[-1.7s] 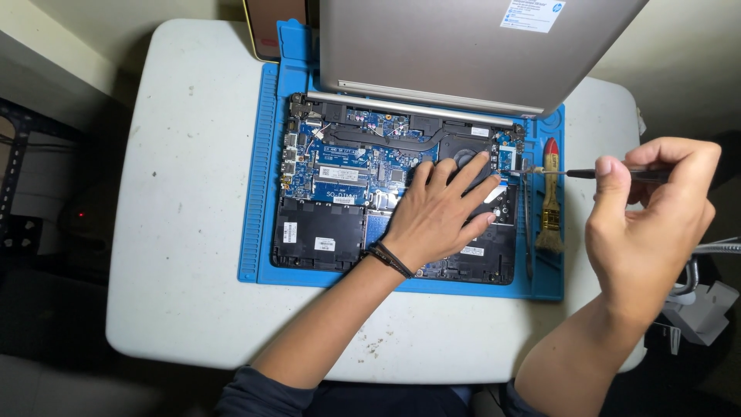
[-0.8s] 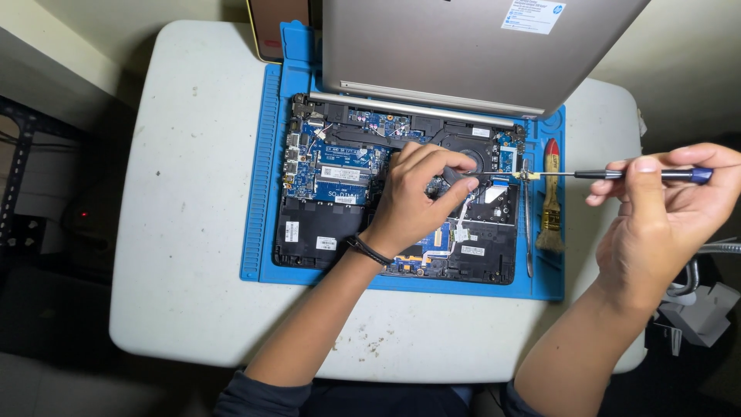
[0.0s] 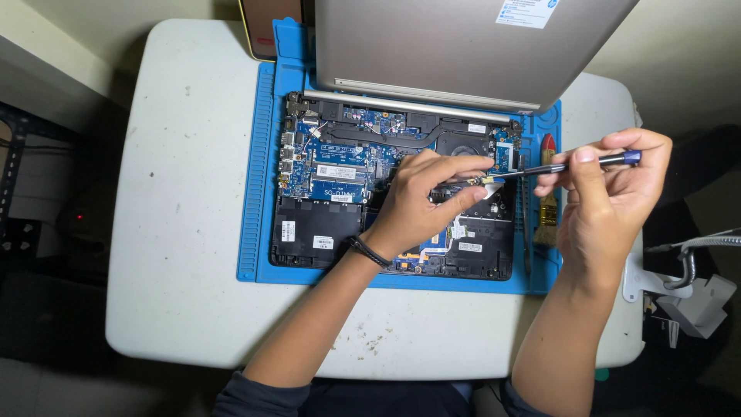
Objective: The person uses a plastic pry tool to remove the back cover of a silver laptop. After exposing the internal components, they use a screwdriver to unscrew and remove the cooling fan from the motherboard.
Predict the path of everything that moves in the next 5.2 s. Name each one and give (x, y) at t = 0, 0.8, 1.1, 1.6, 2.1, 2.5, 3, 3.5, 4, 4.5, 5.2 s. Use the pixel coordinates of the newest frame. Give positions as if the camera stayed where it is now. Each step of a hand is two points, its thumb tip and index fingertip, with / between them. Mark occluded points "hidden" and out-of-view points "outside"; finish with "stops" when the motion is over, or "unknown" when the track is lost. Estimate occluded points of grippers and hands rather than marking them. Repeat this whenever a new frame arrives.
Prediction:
black precision screwdriver with blue cap: (550, 169) (505, 155) (502, 154) (503, 155) (504, 160) (501, 161) (500, 163) (501, 161) (501, 161) (501, 159) (517, 168)
left hand: (484, 193)/(488, 166) (456, 170)/(462, 168) (449, 172)/(454, 174) (450, 174)/(454, 177) (452, 177)/(456, 179) (452, 177)/(456, 179) (454, 178)/(459, 174) (456, 177)/(460, 175) (456, 177)/(460, 175) (455, 177)/(460, 175) (462, 177)/(471, 172)
right hand: (580, 145)/(611, 144) (506, 179)/(500, 172) (506, 175)/(500, 175) (504, 174)/(500, 177) (504, 168)/(499, 175) (517, 173)/(503, 174) (496, 183)/(510, 175) (494, 181)/(508, 180) (495, 184)/(510, 181) (497, 183)/(510, 173) (552, 157)/(540, 145)

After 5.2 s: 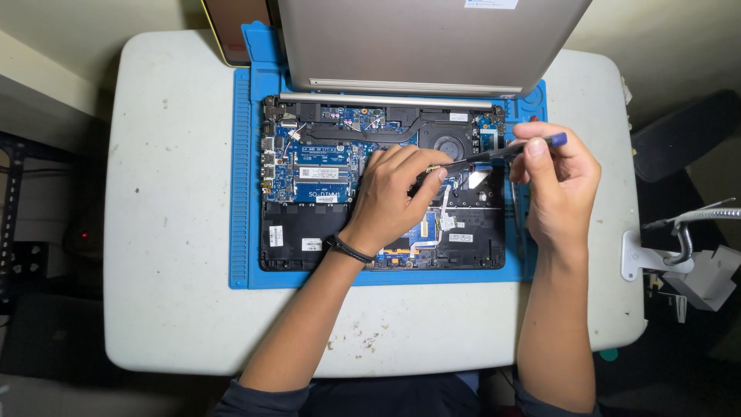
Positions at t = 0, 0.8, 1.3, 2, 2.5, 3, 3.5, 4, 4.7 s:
black precision screwdriver with blue cap: (498, 154) (501, 157) (531, 156) (514, 178) (501, 177) (472, 149) (463, 148) (460, 151) (462, 158)
left hand: (441, 168)/(452, 162) (435, 168)/(445, 158) (423, 162)/(434, 159) (410, 159)/(426, 157) (416, 162)/(430, 159) (430, 166)/(448, 152) (412, 156)/(425, 140) (439, 167)/(457, 147) (457, 168)/(468, 149)
right hand: (532, 141)/(521, 129) (537, 146)/(528, 144) (606, 148)/(589, 149) (568, 179)/(563, 173) (548, 180)/(543, 169) (501, 127)/(506, 103) (485, 122)/(493, 103) (473, 134)/(483, 107) (481, 154)/(493, 107)

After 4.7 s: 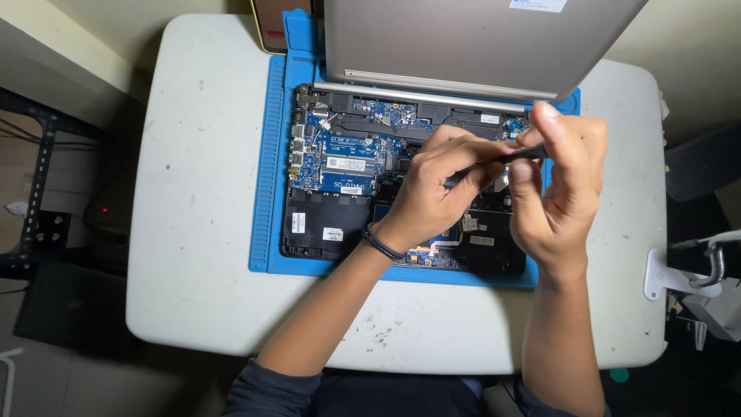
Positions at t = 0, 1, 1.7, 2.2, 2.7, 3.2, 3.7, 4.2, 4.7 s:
black precision screwdriver with blue cap: (505, 159) (492, 148) (500, 156) (493, 154) (494, 156) (500, 159) (504, 153) (517, 162) (510, 162)
small silver metal bracket: (469, 224) hidden (547, 166) (550, 178) (544, 178) (546, 178) hidden hidden hidden
left hand: (498, 169)/(510, 151) (482, 156)/(496, 146) (490, 164)/(500, 153) (482, 161)/(495, 150) (483, 161)/(496, 149) (489, 164)/(500, 153) (495, 165)/(500, 151) (507, 168)/(511, 166) (524, 159)/(491, 166)
right hand: (527, 156)/(546, 108) (469, 230)/(467, 214) (564, 166)/(559, 159) (558, 178)/(555, 175) (563, 177)/(561, 173) (553, 186)/(550, 167) (559, 153)/(563, 124) (537, 147)/(523, 151) (555, 155)/(526, 151)

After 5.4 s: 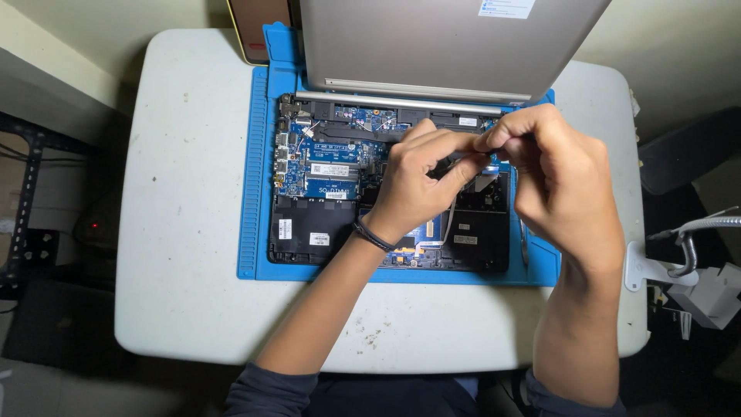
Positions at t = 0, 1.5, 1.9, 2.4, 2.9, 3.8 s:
black precision screwdriver with blue cap: (486, 152) (472, 147) (491, 155) (493, 161) (494, 168) (502, 166)
left hand: (482, 156)/(485, 151) (487, 142)/(464, 152) (430, 144)/(447, 146) (404, 175)/(417, 175) (407, 176)/(418, 176) (407, 177)/(426, 171)
right hand: (521, 139)/(501, 144) (492, 132)/(500, 133) (525, 143)/(510, 144) (524, 146)/(533, 143) (511, 160)/(535, 153) (518, 150)/(547, 148)

